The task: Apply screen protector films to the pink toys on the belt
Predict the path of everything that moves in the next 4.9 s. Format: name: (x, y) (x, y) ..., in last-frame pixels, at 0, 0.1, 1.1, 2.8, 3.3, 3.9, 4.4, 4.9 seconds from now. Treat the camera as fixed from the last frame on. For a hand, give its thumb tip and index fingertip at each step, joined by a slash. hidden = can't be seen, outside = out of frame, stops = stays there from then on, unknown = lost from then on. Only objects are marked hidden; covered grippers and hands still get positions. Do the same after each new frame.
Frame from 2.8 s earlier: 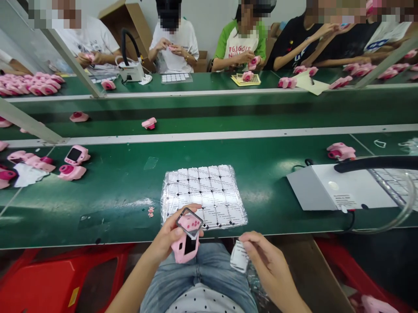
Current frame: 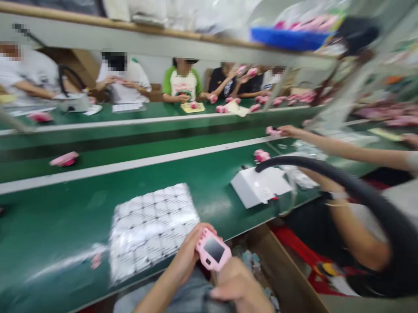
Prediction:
pink toy camera: (213, 250) (168, 250) (107, 281) (86, 201) (151, 144) (132, 142) stops
black-bordered screen protector: hidden hidden (144, 274) (160, 201) (168, 145) hidden hidden hidden
plastic-wrapped sheet of screen protectors: (153, 228) (153, 228) (153, 228) (153, 228) (153, 228) (153, 228) (151, 228) (150, 217)
left hand: (204, 229)/(212, 235) (181, 226)/(192, 230) (137, 273)/(138, 253) (125, 230)/(132, 219) unknown

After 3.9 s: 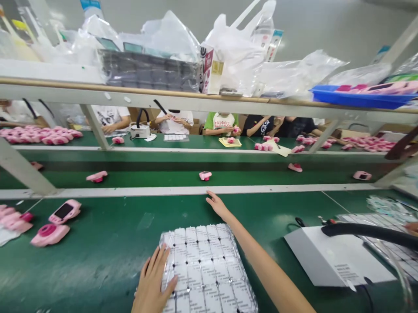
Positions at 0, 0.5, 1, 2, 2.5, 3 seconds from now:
plastic-wrapped sheet of screen protectors: (204, 270) (197, 274) (196, 259) (201, 262) (192, 244) (200, 259)
left hand: (172, 272)/(169, 248) (178, 240)/(176, 224) (178, 222)/(177, 216) (170, 246)/(170, 248) (170, 271)/(169, 273) (165, 271)/(164, 281)
right hand: (206, 197)/(206, 192) (205, 232)/(204, 223) (203, 220)/(205, 214) (216, 219)/(221, 219) unknown

